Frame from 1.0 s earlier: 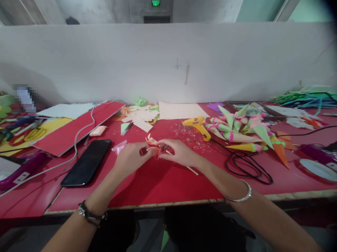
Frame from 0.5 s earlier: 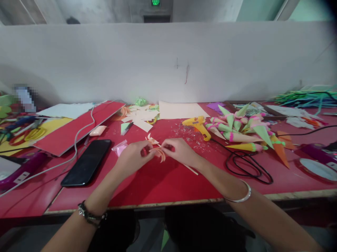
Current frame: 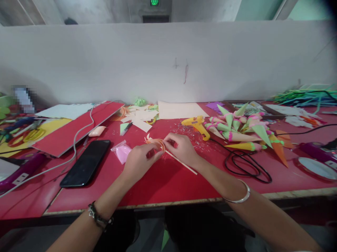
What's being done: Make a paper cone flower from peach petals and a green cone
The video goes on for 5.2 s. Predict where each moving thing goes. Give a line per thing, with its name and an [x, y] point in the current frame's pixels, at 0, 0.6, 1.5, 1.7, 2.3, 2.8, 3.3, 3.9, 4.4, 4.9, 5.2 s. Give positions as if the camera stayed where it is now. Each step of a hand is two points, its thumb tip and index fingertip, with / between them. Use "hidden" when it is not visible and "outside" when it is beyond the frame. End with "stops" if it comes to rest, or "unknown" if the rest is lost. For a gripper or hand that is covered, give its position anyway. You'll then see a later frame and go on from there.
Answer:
peach paper petal cluster: [152, 141] [151, 140] [151, 141] [151, 141] [149, 136] [162, 136] [161, 138] stops
peach paper petal cluster: [161, 146] [158, 144] [167, 140] [168, 138] [171, 140] [166, 136] [165, 140] [162, 137] [162, 138] [163, 137] [164, 140]
left hand: [162, 152]/[159, 152] [157, 148]/[153, 157] [146, 147]/[147, 145] [147, 145]/[147, 138] [145, 137]/[145, 139] [161, 142]/[161, 144] [159, 144]/[159, 146] [154, 143]/[154, 144] [155, 143]/[155, 144] stops
right hand: [164, 142]/[165, 147] [163, 143]/[162, 147] [172, 136]/[172, 139] [175, 135]/[176, 139] [177, 133]/[175, 130] [165, 141]/[164, 132] [169, 142]/[163, 136] [165, 142]/[164, 137] [166, 143]/[163, 139] [164, 143]/[163, 139] [169, 140]/[167, 140]

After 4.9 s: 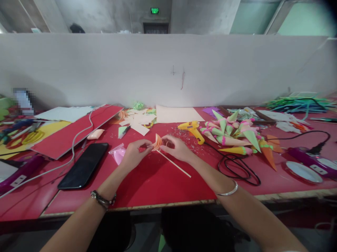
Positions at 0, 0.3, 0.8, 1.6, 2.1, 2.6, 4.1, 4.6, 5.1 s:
peach paper petal cluster: [156, 144] [156, 143] [167, 144] [161, 150] [161, 151] [161, 150] [155, 139] stops
peach paper petal cluster: [159, 141] [160, 144] [171, 132] [164, 140] [168, 135] [168, 144] stops
thin wooden stick: [171, 161] [171, 161] [170, 161] [137, 172] stops
yellow hot glue gun: [192, 129] [192, 129] [192, 129] [192, 129] [192, 129] [192, 129] [189, 124] [178, 134] [178, 135]
left hand: [152, 146]/[152, 147] [153, 147]/[152, 148] [179, 169]/[179, 163] [158, 152]/[159, 149] [161, 156]/[156, 156] [154, 156]/[155, 156] [145, 144]/[147, 145] [146, 144]/[149, 145] [147, 144]/[151, 146]
right hand: [160, 147]/[159, 143] [165, 143]/[164, 144] [174, 132]/[175, 133] [168, 142]/[167, 144] [170, 136]/[170, 138] [172, 143]/[171, 143] [183, 138]/[190, 130] [179, 146]/[182, 140] [180, 147]/[181, 141]

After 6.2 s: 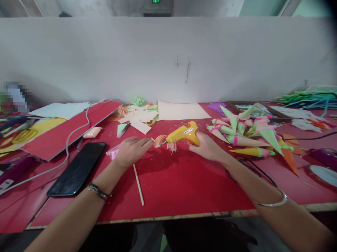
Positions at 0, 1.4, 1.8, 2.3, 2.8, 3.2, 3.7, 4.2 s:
peach paper petal cluster: [159, 141] [157, 137] [156, 136] [156, 137] [157, 141] [161, 145] [165, 150] [165, 152]
peach paper petal cluster: [172, 146] [172, 146] [172, 146] [172, 146] [170, 147] [173, 143] [171, 149] [171, 154]
yellow hot glue gun: [184, 134] [196, 123] [198, 125] stops
left hand: [147, 143]/[150, 143] [147, 143]/[147, 145] [150, 144]/[144, 147] [151, 144]/[146, 147] [152, 146]/[149, 149] [154, 150]/[152, 153] [157, 155]/[156, 157] [160, 156]/[156, 155]
right hand: [189, 145]/[193, 142] [195, 132]/[198, 128] [199, 134]/[200, 132] [184, 137]/[178, 137] [174, 145]/[170, 143] [176, 143]/[176, 144] [175, 148]/[176, 149] [173, 151]/[172, 150]

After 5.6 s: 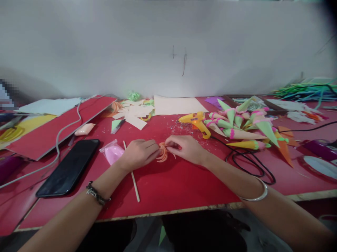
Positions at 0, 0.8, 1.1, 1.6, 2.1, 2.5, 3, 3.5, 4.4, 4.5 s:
right hand: [167, 148]/[166, 147] [168, 146]/[167, 148] [167, 147]/[168, 151] [166, 148]/[167, 152] [166, 151]/[173, 156] [166, 150]/[170, 154] [164, 151]/[168, 155] [164, 154]/[165, 157] [165, 151]/[161, 151] [166, 151]/[162, 151]

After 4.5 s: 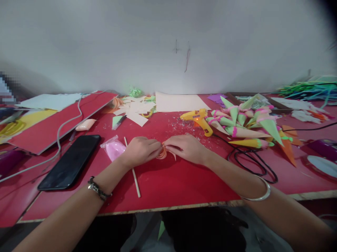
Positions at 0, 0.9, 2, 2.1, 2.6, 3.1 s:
peach paper petal cluster: [165, 148] [166, 147] [166, 142] [166, 142] [166, 138] [168, 147]
left hand: [161, 149]/[156, 152] [161, 150]/[159, 150] [159, 145]/[157, 146] [159, 146]/[157, 147] [158, 144]/[155, 143] [154, 141]/[154, 135]
right hand: [167, 148]/[163, 147] [167, 150]/[166, 151] [167, 147]/[168, 149] [167, 147]/[168, 149] [171, 143]/[172, 143] [174, 138]/[172, 139]

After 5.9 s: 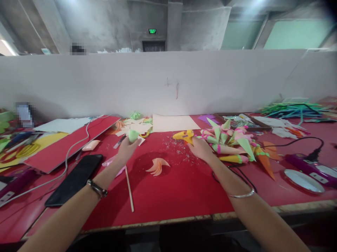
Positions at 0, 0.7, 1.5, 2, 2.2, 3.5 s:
yellow hot glue gun: [185, 136] [177, 138] [170, 143] [173, 140] [174, 140] [170, 144]
small green paper cone: [133, 136] [144, 148] [146, 152] stops
left hand: [143, 141]/[139, 142] [145, 147]/[146, 145] [146, 147]/[146, 147] [146, 148]/[145, 149] [144, 150]/[145, 148] [142, 150]/[142, 147]
right hand: [188, 143]/[190, 142] [171, 150]/[179, 144] [176, 153]/[177, 150] [180, 147]/[177, 140] [181, 145]/[179, 139] [179, 150]/[176, 143]

